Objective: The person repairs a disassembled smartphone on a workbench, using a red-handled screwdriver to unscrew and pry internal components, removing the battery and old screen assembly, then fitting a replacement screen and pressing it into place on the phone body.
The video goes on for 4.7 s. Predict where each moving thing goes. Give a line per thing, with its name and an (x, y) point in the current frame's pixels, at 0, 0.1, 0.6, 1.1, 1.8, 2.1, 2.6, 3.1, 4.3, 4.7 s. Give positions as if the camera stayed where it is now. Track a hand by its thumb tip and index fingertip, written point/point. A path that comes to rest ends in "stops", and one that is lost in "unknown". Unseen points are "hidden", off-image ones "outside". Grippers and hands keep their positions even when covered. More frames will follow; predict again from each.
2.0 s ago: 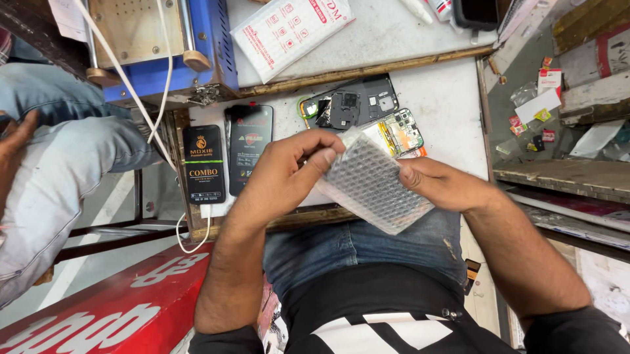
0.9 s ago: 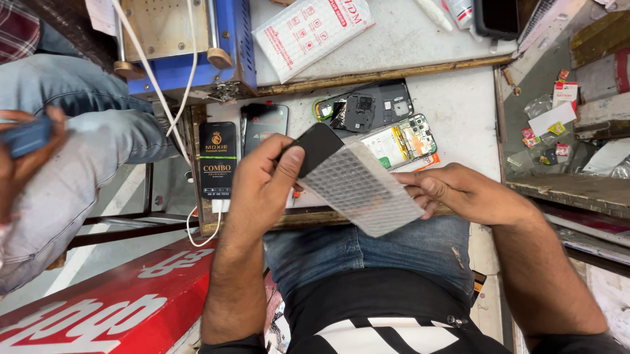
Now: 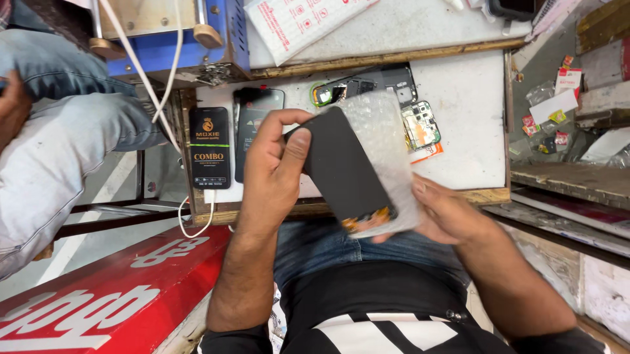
clear bubble wrap sleeve: (384, 157) (377, 168) (379, 152) (411, 140) (423, 150) (426, 151) (421, 151) (401, 149) (438, 128) (449, 115)
black replacement screen with orange flex: hidden hidden (337, 168) (346, 164) (346, 170) (347, 170) (349, 169) (376, 169) (397, 140) (406, 123)
dark phone screen panel with orange flex: (345, 169) (341, 179) hidden hidden hidden hidden (323, 163) (359, 167) (317, 86) (256, 22)
left hand: (305, 129)/(312, 120) (315, 132)/(326, 125) (310, 128)/(333, 110) (300, 129)/(327, 93) (302, 130)/(331, 101) (300, 131)/(332, 102) (310, 140)/(334, 102) (374, 160)/(359, 113) (339, 60)/(313, 17) outside
right hand: (417, 182)/(373, 172) (405, 182)/(352, 177) (358, 210)/(342, 170) (379, 196)/(376, 148) (386, 210)/(381, 164) (392, 211)/(386, 165) (388, 216)/(388, 156) (383, 230)/(374, 164) (423, 170)/(391, 159) (425, 158)/(404, 143)

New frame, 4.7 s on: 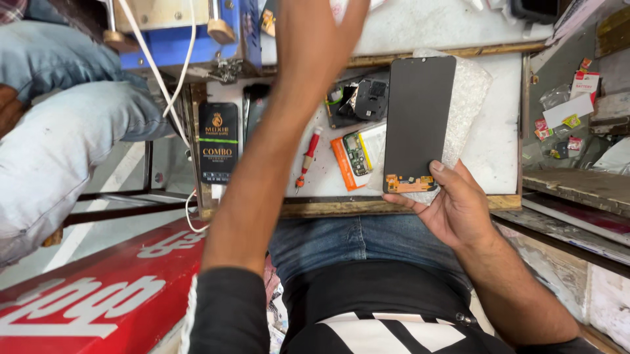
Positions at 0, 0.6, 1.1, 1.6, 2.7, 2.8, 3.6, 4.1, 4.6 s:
clear bubble wrap sleeve: (463, 118) (411, 44) (416, 42) stops
black replacement screen with orange flex: (417, 124) (297, 101) (304, 152) (407, 140) (402, 156) (399, 156) (404, 180) (423, 178) (437, 167)
dark phone screen panel with orange flex: (270, 18) (290, 22) stops
opened phone body with exposed battery: (364, 150) (364, 150) (364, 150) (364, 150) (364, 150) (364, 150) (364, 150) (364, 150) (402, 139)
left hand: outside (288, 118)/(301, 99) (295, 137)/(351, 139) (334, 168)/(382, 160) (337, 181)/(354, 155) (336, 180)/(356, 161) (338, 197)/(339, 172) (352, 192)/(356, 170) (374, 199)/(366, 181)
right hand: (435, 161)/(414, 145) (433, 62)/(421, 35) (462, 74)/(497, 17) (445, 111)/(443, 94) (477, 146)/(451, 121) (474, 148)/(448, 123) (448, 180)/(444, 154) (466, 173)/(461, 150) (484, 165)/(475, 143)

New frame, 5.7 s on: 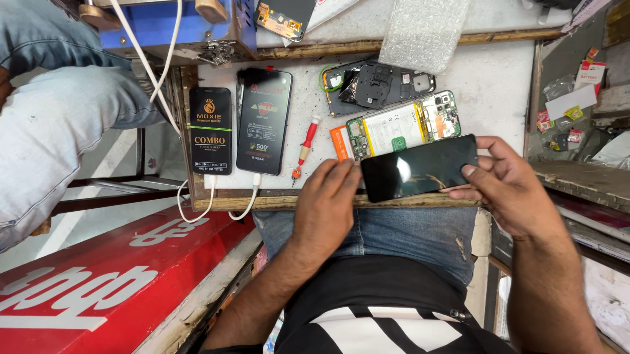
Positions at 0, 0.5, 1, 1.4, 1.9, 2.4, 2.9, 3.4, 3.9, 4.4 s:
left hand: (350, 188)/(356, 165) (347, 185)/(358, 159) (363, 161)/(348, 160) (365, 159)/(350, 156) (363, 158)/(348, 153) (362, 160)/(346, 156) stops
right hand: (467, 167)/(459, 146) (459, 170)/(454, 150) (460, 172)/(455, 153) (463, 169)/(462, 143) (460, 161)/(458, 125) (461, 161)/(460, 126) stops

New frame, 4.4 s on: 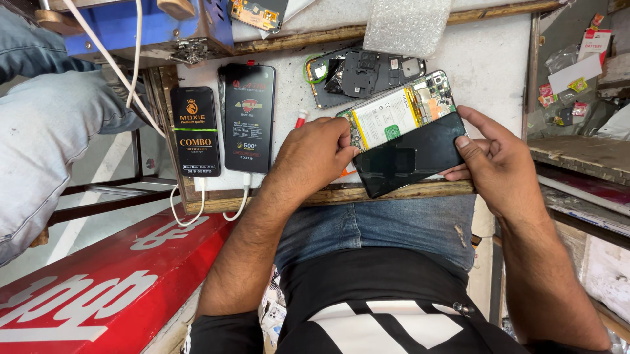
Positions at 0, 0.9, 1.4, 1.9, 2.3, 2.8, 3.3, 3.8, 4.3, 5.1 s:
white charging cable: (245, 194) (245, 194) (245, 194) (245, 194) (245, 194) (248, 175) (274, 190) (333, 144) (339, 143) hidden
left hand: (354, 153)/(340, 148) (352, 154)/(342, 149) (354, 157)/(343, 142) (329, 153)/(319, 147) (219, 159)/(213, 162) (256, 172)/(242, 171) (279, 191)/(274, 182) (332, 151)/(329, 140) (333, 150)/(333, 141) (324, 154)/(340, 131)
right hand: (457, 142)/(460, 110) (448, 153)/(457, 112) (453, 156)/(464, 116) (428, 158)/(428, 124) (428, 153)/(430, 125) (439, 146)/(436, 114) (429, 149)/(425, 115) (429, 148)/(429, 115) (434, 143)/(427, 116) (426, 119)/(429, 101)

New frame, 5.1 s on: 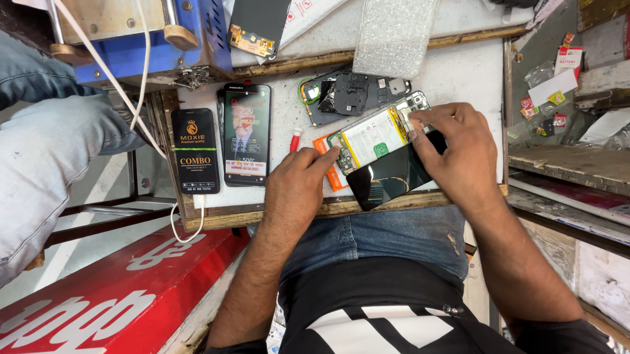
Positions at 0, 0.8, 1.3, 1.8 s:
left hand: (319, 169)/(334, 147) (333, 186)/(350, 171) (345, 191)/(351, 172) (350, 199)/(352, 172)
right hand: (414, 134)/(416, 117) (410, 136)/(418, 111) (432, 137)/(428, 109) (432, 138)/(425, 110)

